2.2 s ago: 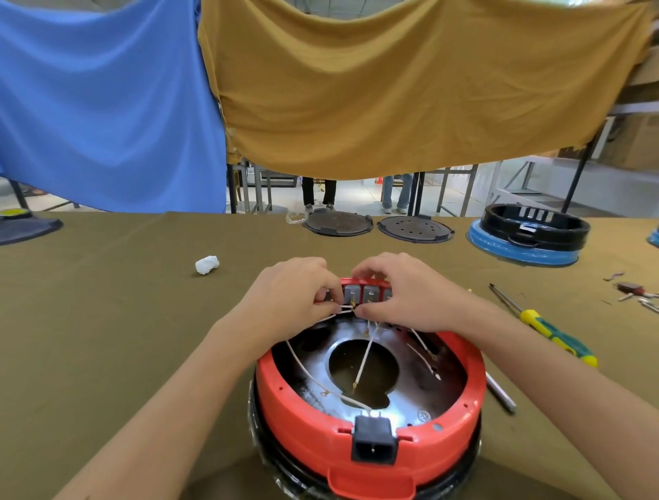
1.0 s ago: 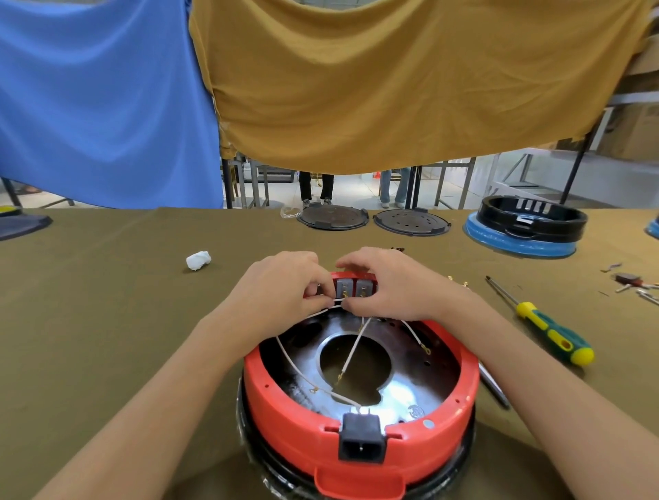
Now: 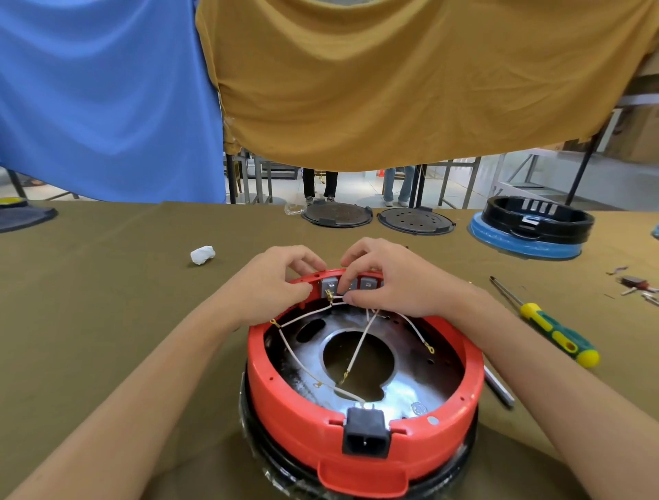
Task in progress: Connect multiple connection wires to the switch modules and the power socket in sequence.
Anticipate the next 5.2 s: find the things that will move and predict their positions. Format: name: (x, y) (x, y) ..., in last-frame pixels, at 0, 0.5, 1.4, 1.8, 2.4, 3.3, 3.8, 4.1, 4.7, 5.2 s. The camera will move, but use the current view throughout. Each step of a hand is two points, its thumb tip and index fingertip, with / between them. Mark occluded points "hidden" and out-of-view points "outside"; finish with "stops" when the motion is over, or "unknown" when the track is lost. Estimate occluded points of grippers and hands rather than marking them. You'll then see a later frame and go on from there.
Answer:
left hand: (312, 285)/(330, 272) (313, 283)/(331, 270) (331, 294)/(331, 299) (334, 298)/(333, 301) (332, 297)/(336, 297) (329, 297)/(340, 300) (329, 292)/(339, 297) (330, 294)/(340, 298) (313, 288)/(327, 273) (316, 288)/(331, 275)
right hand: (342, 298)/(336, 298) (334, 301)/(340, 303) (332, 305)/(340, 303) (331, 306)/(337, 303) (335, 301)/(342, 303) (334, 297)/(340, 300) (331, 297)/(340, 298) (331, 297)/(340, 297) (331, 301)/(327, 268) (327, 295)/(321, 272)

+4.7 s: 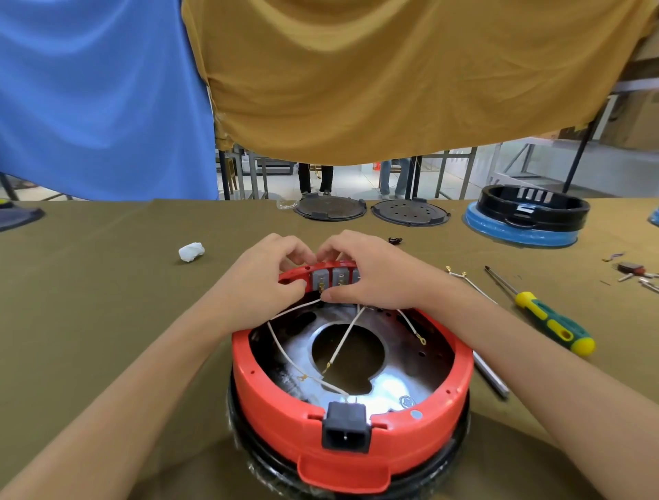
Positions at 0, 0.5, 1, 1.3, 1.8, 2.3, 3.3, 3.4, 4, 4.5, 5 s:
red and black round cooker housing: (351, 381) (351, 381) (351, 381) (351, 381) (351, 381) (351, 381) (351, 381) (351, 381) (351, 381) (327, 344) (329, 334)
branched white wire harness: (320, 299) (321, 298) (323, 298) (322, 298) (328, 296) (328, 297) (328, 297) (328, 297) (360, 273) stops
white wire with brass ring terminal: hidden hidden hidden hidden hidden hidden hidden hidden (465, 309) (465, 309) (462, 294)
left hand: (302, 282)/(316, 266) (305, 282)/(320, 268) (307, 283)/(321, 272) (312, 286)/(323, 261) (332, 289)/(325, 264) (331, 288)/(325, 264) (330, 290)/(327, 266) (330, 290)/(326, 266) (313, 279)/(327, 264) (279, 268)/(281, 249) (264, 271)/(277, 254)
right hand: (321, 295)/(317, 262) (317, 289)/(311, 266) (323, 290)/(311, 259) (321, 289)/(312, 259) (351, 283)/(333, 259) (358, 288)/(336, 258) (356, 272)/(339, 258) (358, 271)/(341, 257) (418, 216)/(405, 215) (436, 293)/(457, 288) (440, 279)/(445, 288)

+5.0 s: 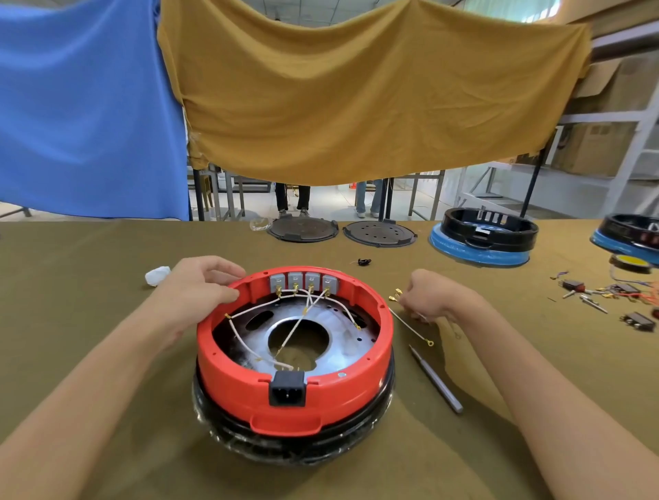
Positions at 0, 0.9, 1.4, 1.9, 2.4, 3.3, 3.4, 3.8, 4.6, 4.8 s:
red and black round cooker housing: (295, 359) (295, 348) (305, 357) (294, 355) (304, 354) (326, 364) (325, 365) (325, 365) (330, 361) (330, 361)
white wire with brass ring terminal: (411, 327) (411, 327) (411, 327) (411, 327) (407, 335) (255, 292) (255, 296) (258, 302) (240, 340) (243, 340)
white wire with brass ring terminal: (420, 315) (405, 284) (385, 268) (427, 321) stops
left hand: (232, 296)/(245, 279) (229, 302)/(242, 283) (245, 300)/(258, 283) (235, 298)/(251, 278) (246, 296)/(258, 275) (272, 277)/(281, 275) (279, 279)/(282, 277) (279, 278)/(281, 286) (258, 296)/(278, 276) (258, 295)/(279, 276)
right hand: (404, 299)/(409, 308) (383, 271)/(378, 277) (371, 251)/(368, 257) (386, 302)/(397, 306) (388, 298)/(403, 305) (282, 275)/(280, 286) (288, 275)/(285, 286) (288, 280)/(287, 285) (275, 323)/(277, 330) (274, 324)/(274, 330)

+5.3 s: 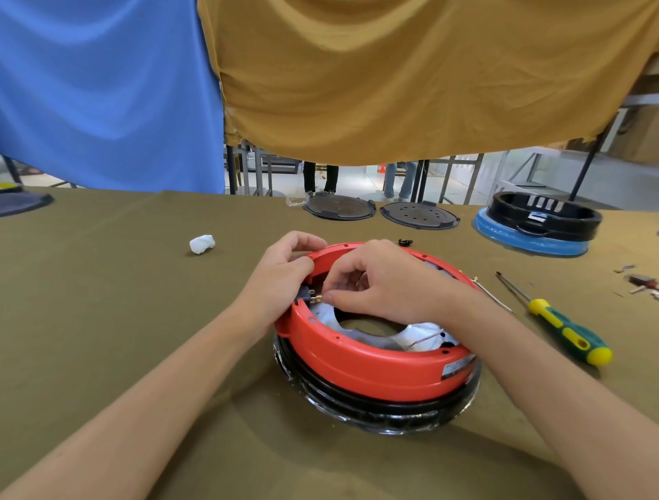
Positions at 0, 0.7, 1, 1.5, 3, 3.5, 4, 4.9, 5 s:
red and black round cooker housing: (377, 338) (377, 338) (377, 338) (376, 339) (357, 330) (355, 331) (365, 345) (389, 376) (390, 375)
white wire with brass ring terminal: (325, 299) (321, 301) (320, 301) (354, 323) stops
white wire with brass ring terminal: (488, 305) (488, 305) (488, 305) (488, 305) (488, 305) (479, 301) (457, 224) (394, 258) (388, 264)
left hand: (305, 267)/(326, 248) (306, 267)/(327, 247) (307, 266)/(327, 247) (306, 267)/(324, 247) (293, 269)/(304, 238) (293, 266)/(309, 249) (301, 273)/(315, 246) (331, 278)/(343, 264) (345, 269)/(348, 260)
right hand: (325, 296)/(326, 303) (321, 296)/(320, 302) (318, 295)/(315, 298) (333, 266)/(332, 274) (455, 259)/(458, 265) (452, 290)/(458, 298) (426, 211)/(421, 214) (370, 253)/(365, 256) (364, 258)/(362, 264)

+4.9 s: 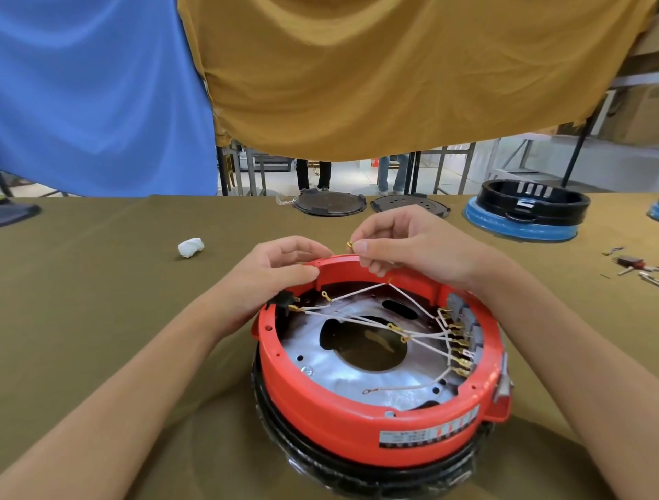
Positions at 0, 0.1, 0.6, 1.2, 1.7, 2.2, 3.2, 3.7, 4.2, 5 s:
white wire with brass ring terminal: (366, 254) (362, 259) (356, 271) (356, 269) (356, 274) (361, 284) (345, 283) (308, 300) (300, 307) (291, 305)
left hand: (318, 275)/(329, 261) (329, 265)/(333, 256) (333, 257)/(332, 260) (329, 250)/(334, 255) (327, 267)/(330, 261) (324, 268)/(331, 257) (302, 273)/(325, 258) stops
right hand: (354, 248)/(349, 252) (349, 254)/(347, 260) (337, 267)/(336, 261) (342, 256)/(337, 264) (340, 261)/(335, 272) (337, 265)/(334, 276) (338, 275)/(334, 280) (311, 291)/(314, 303) (305, 296)/(308, 308) (296, 294)/(301, 308)

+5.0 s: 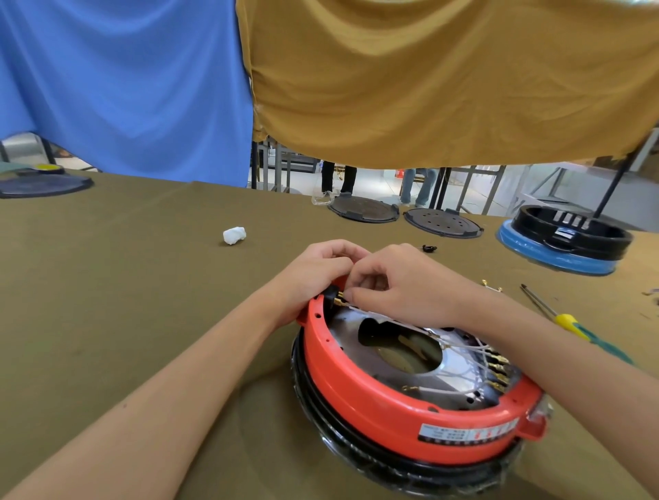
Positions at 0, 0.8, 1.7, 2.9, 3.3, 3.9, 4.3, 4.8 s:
red and black round cooker housing: (416, 374) (417, 373) (391, 347) (387, 334) (384, 332) (388, 345) (405, 346) (405, 346)
white wire with brass ring terminal: (355, 301) (386, 295) stops
white jumper wire with several brass terminals: (493, 288) hidden hidden (526, 256) (512, 228) (492, 236) (486, 245) (484, 249)
left hand: (348, 274)/(373, 265) (352, 273)/(371, 263) (332, 266)/(349, 248) (324, 262)/(362, 253) (315, 261)/(351, 251) (324, 264)/(341, 251) (367, 284)/(363, 288) (356, 324)/(342, 328)
right hand: (347, 292)/(350, 306) (383, 270)/(381, 278) (456, 277)/(449, 266) (526, 251)/(522, 260) (506, 236)/(493, 224) (480, 234)/(468, 230) (476, 240)/(475, 233) (472, 242)/(467, 234)

